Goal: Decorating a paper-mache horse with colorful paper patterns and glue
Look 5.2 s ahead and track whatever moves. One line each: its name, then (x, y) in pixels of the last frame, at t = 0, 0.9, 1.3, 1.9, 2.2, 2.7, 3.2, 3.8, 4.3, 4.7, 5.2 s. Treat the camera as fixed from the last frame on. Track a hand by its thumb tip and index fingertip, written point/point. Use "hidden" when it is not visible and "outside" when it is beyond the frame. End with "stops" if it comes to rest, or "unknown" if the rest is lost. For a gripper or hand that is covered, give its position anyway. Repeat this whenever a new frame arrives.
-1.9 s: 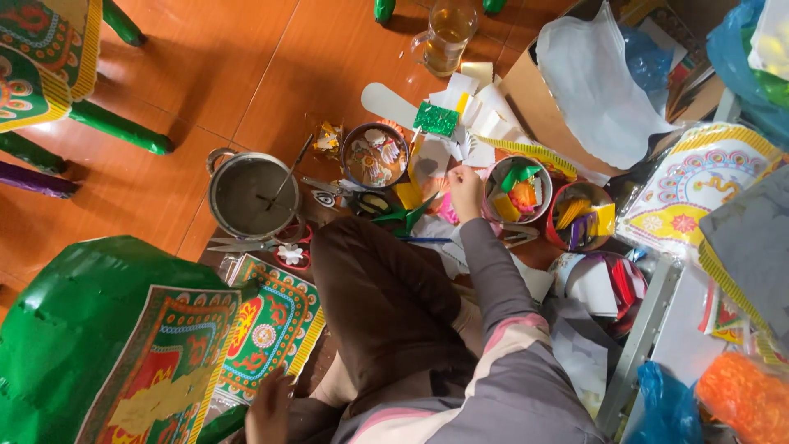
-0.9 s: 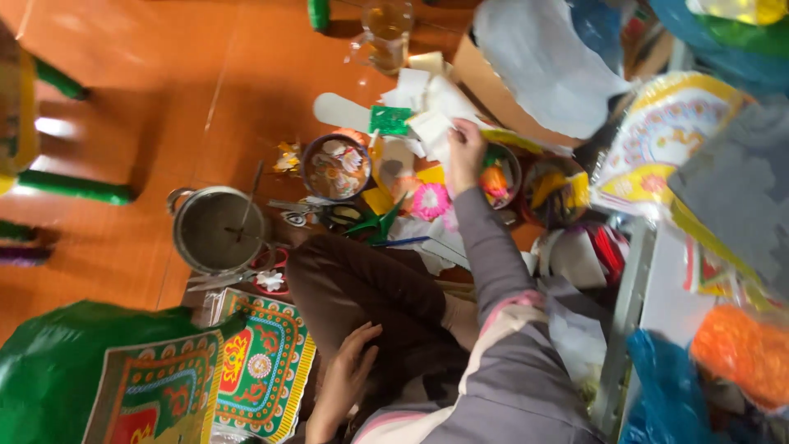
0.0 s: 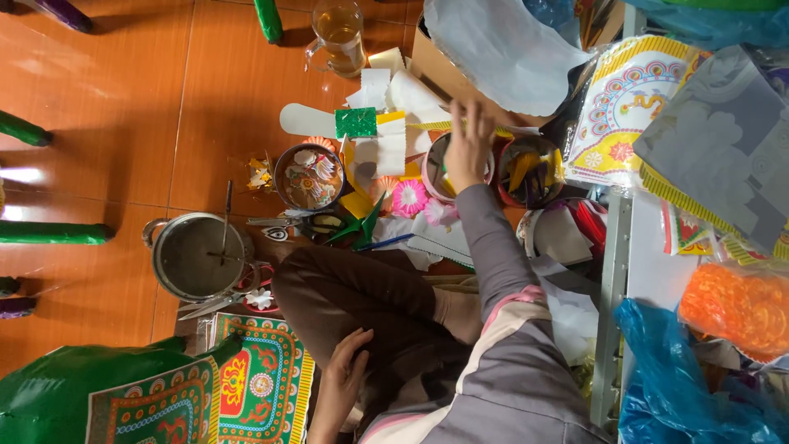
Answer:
left hand: (364, 353)/(371, 334) (366, 352)/(373, 332) (366, 353)/(373, 333) (363, 351)/(371, 332) (361, 351)/(369, 332) (358, 341)/(367, 329) (358, 328)/(362, 315) (358, 345)/(362, 329) (370, 356)/(374, 341) stops
right hand: (460, 135)/(456, 101) (465, 192)/(467, 188) (525, 183)/(522, 183) (566, 170)/(567, 162) (579, 162)/(574, 163) (573, 145)/(584, 126) (570, 147)/(587, 115) (570, 158)/(587, 145) (563, 166)/(571, 161) (435, 236)/(435, 241) (373, 271)/(374, 258)

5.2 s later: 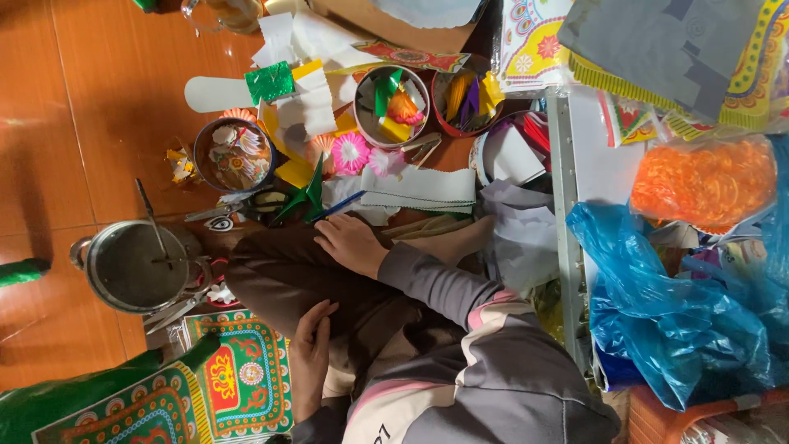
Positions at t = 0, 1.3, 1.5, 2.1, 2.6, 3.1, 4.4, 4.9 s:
green paper-mache horse: (105, 407) (105, 407) (105, 407) (100, 388) outside outside (97, 336) (115, 363)
left hand: (326, 321)/(329, 302) outside outside outside outside outside outside outside
right hand: (317, 239)/(316, 226) (254, 384)/(260, 373) (260, 421)/(246, 417) outside (247, 436)/outside (141, 408)/(124, 412) (174, 422)/(150, 411) (166, 340)/(141, 333)

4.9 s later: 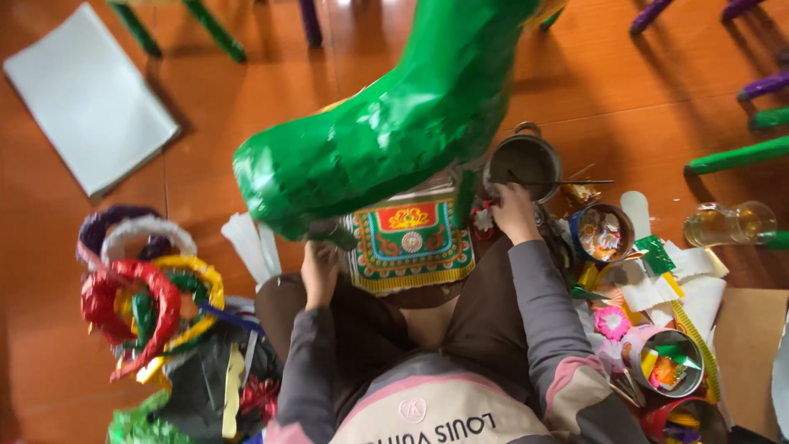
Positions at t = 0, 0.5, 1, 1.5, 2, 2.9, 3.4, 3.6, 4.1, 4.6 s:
green paper-mache horse: (401, 136) (402, 134) (405, 128) (404, 134) (398, 131) (405, 127) (412, 122) (413, 123) (401, 134) (386, 139)
wooden glue brush: hidden (531, 213) (592, 124) (585, 37) (604, 32) (337, 235) (312, 232) (366, 214) (525, 184) (503, 210)
left hand: (337, 252)/(324, 246) (346, 254)/(323, 241) (362, 247)/(341, 228) (356, 245)/(340, 233) (353, 245)/(339, 236) (355, 243)/(338, 236) (353, 243)/(339, 238) (355, 244)/(340, 238) (352, 251)/(335, 244) (392, 284)/(391, 253)
right hand: (493, 208)/(494, 188) (523, 220)/(517, 213) (574, 198)/(569, 179) (576, 136)/(576, 112) (566, 114)/(583, 104) (370, 257)/(360, 253) (344, 259)/(338, 253) (395, 247)/(391, 240) (536, 207)/(538, 195) (509, 222)/(510, 214)

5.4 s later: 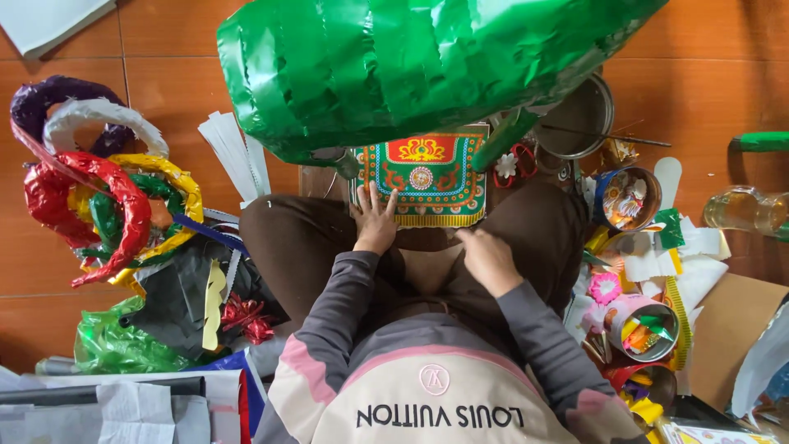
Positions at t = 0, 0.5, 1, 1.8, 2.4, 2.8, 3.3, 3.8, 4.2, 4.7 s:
green paper-mache horse: (432, 62) (432, 62) (432, 62) (432, 62) (432, 62) (432, 62) (523, 53) (553, 60) (591, 82) (485, 76)
white fringed paper strip: hidden hidden hidden hidden (251, 208) (452, 194) outside outside outside outside
left hand: (399, 227)/(396, 191) (393, 222)/(393, 195) (256, 162)/(258, 165) (214, 128)/(210, 130) (277, 218)/(275, 211) (471, 267)/(472, 257) unknown
right hand: (467, 243)/(458, 227) (476, 255)/(469, 243) (577, 187)/(577, 175) (537, 194)/(542, 199) (438, 229)/(436, 222) (474, 262)/(486, 259) unknown

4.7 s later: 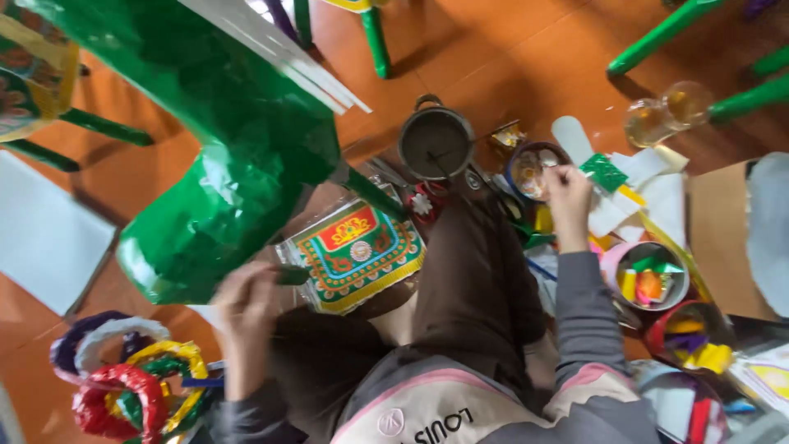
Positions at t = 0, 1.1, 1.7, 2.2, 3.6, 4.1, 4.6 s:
green paper-mache horse: (234, 173) (233, 153) (232, 153) (223, 160) (247, 157) stops
white fringed paper strip: (290, 59) (257, 65) (243, 68) (227, 72) hidden hidden (291, 55)
left hand: (265, 273)/(276, 271) outside outside outside outside outside (218, 361)/(217, 328)
right hand: (543, 167)/(542, 173) (255, 67)/(257, 69) outside outside unknown

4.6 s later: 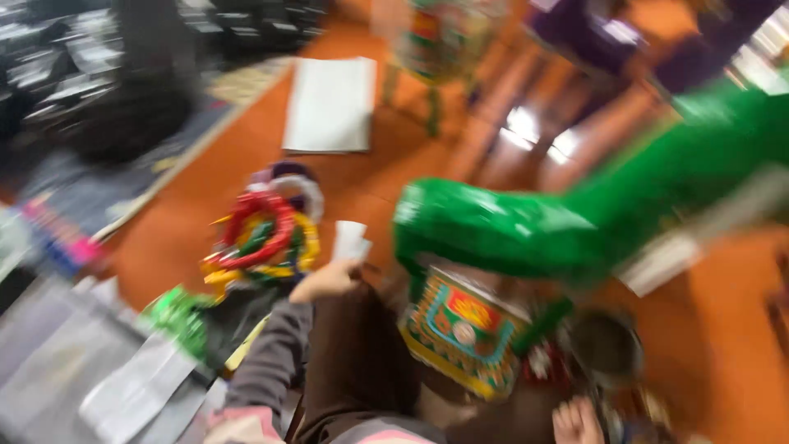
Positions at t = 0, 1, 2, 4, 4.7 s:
left hand: (359, 290)/(378, 274) (410, 304)/(419, 298) (403, 312)/(411, 305) (393, 125)/(387, 98) unknown
right hand: (586, 397)/(584, 419) (584, 389)/(591, 382) outside unknown

